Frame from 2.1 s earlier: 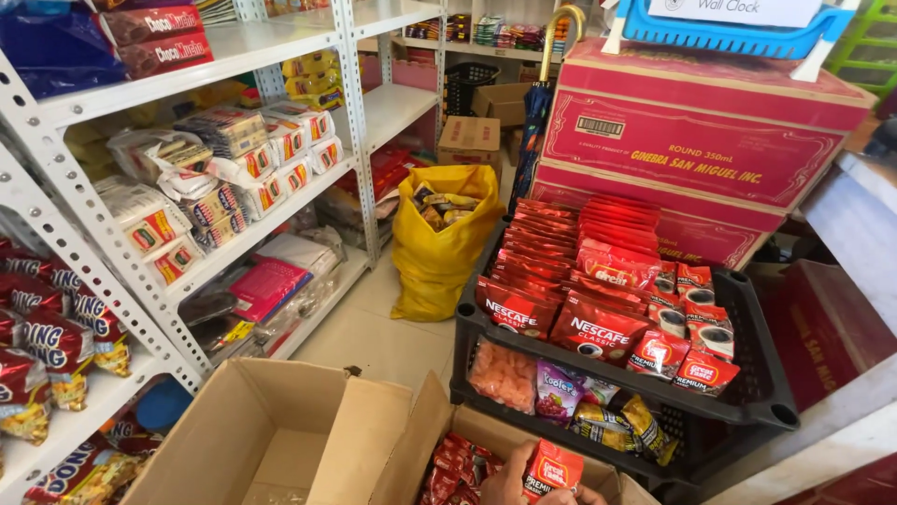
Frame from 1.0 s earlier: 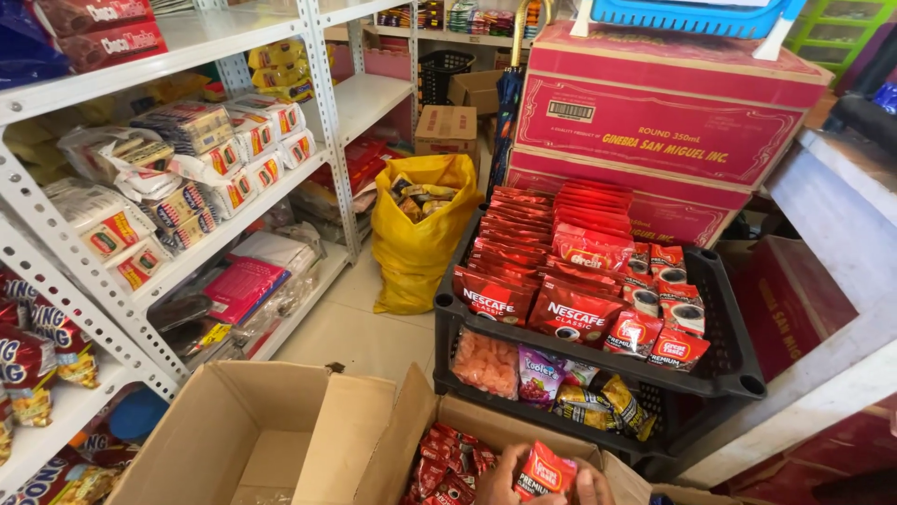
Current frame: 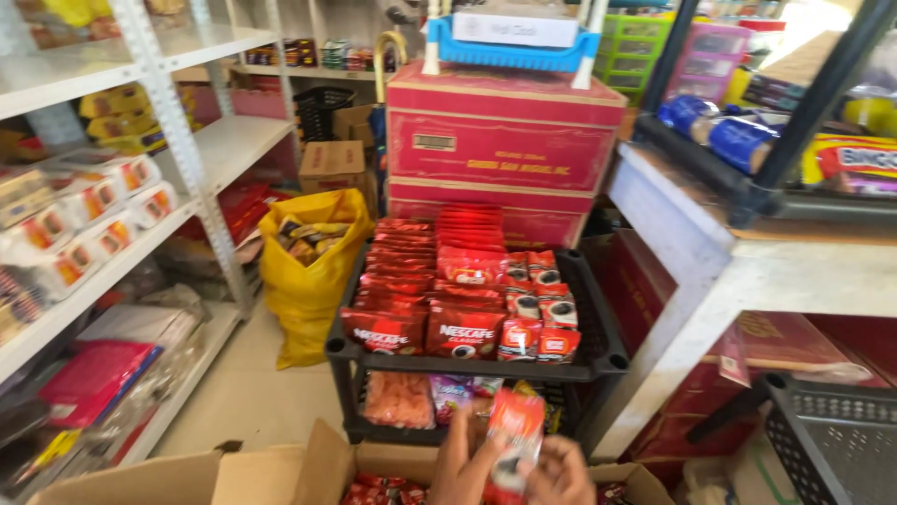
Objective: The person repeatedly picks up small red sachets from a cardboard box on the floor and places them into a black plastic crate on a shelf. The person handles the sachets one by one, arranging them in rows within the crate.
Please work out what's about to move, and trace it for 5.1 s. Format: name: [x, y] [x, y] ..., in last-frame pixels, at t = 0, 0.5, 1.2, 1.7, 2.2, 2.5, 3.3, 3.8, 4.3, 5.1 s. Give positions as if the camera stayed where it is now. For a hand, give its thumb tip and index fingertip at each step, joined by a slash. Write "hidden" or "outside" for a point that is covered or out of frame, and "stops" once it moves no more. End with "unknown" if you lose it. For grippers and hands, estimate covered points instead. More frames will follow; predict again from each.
red Great Taste coffee sachet: [514, 438] [571, 229] [529, 255] [526, 261] [527, 266] [528, 263] hidden hidden hidden hidden
left hand: [501, 433]/[492, 405] [564, 224]/[552, 227] [527, 225]/[524, 231] [528, 235]/[521, 236] [531, 241]/[524, 233] [536, 232]/[529, 229] [415, 496]/[411, 495] outside outside outside
right hand: [528, 464]/[541, 442] [592, 237]/[588, 246] [541, 241]/[544, 253] [537, 241]/[541, 256] [543, 244]/[541, 241] [563, 233]/[561, 227] outside outside outside/[532, 498] outside/[516, 497]

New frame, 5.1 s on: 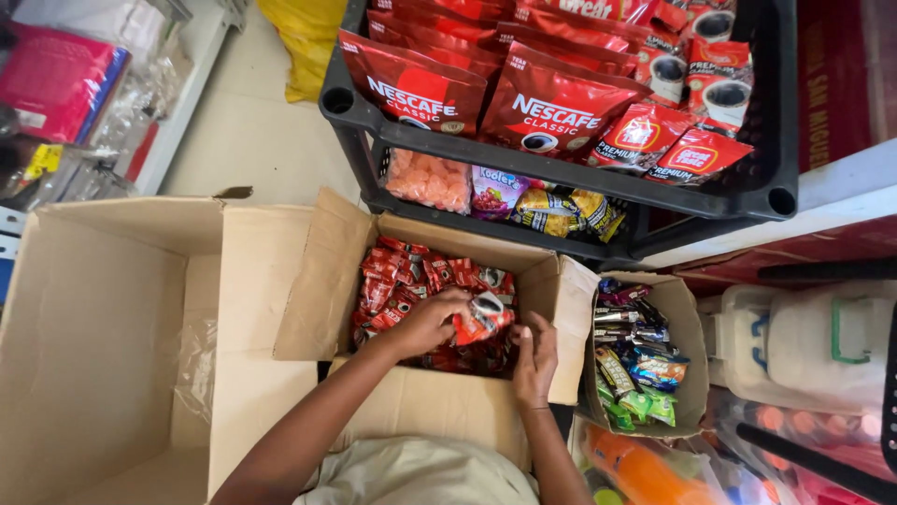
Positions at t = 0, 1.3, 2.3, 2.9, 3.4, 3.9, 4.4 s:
red Great Taste coffee sachet: [481, 318] [481, 373] [498, 407] [516, 411] [505, 417] [503, 361] [503, 347]
left hand: [452, 328]/[463, 322] [436, 362]/[432, 360] [480, 431]/[487, 386] [477, 427]/[478, 398] [468, 418]/[462, 410] [447, 343]/[438, 326] [475, 350]/[460, 378]
right hand: [530, 328]/[532, 311] [552, 372]/[524, 343] [571, 402]/[562, 394] [596, 407]/[584, 398] [583, 405]/[578, 403] [578, 344]/[567, 348] [565, 328]/[554, 335]

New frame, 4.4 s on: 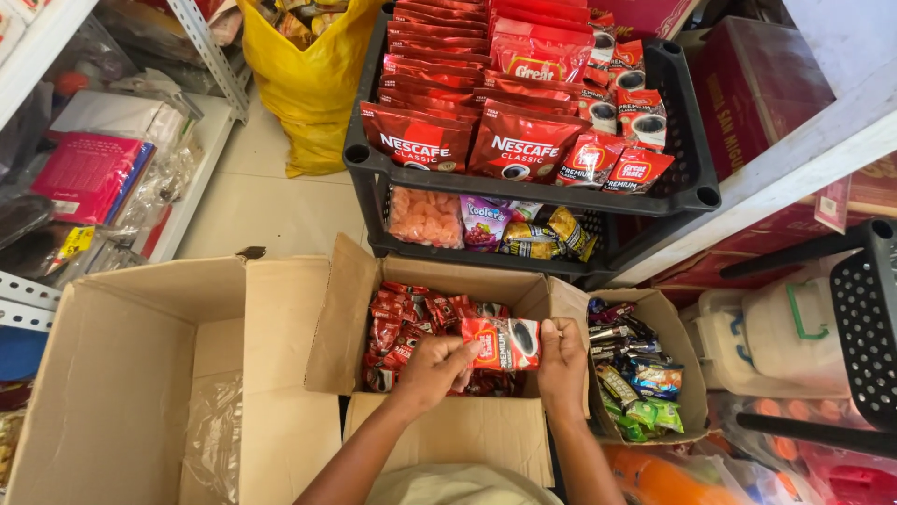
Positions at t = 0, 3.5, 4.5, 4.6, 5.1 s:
red Great Taste coffee sachet: [500, 344] [523, 332] [527, 333] [520, 334] [501, 316]
left hand: [477, 345]/[467, 374] [500, 353]/[492, 347] [522, 346]/[498, 302] [526, 342]/[498, 297] [501, 318]/[488, 316]

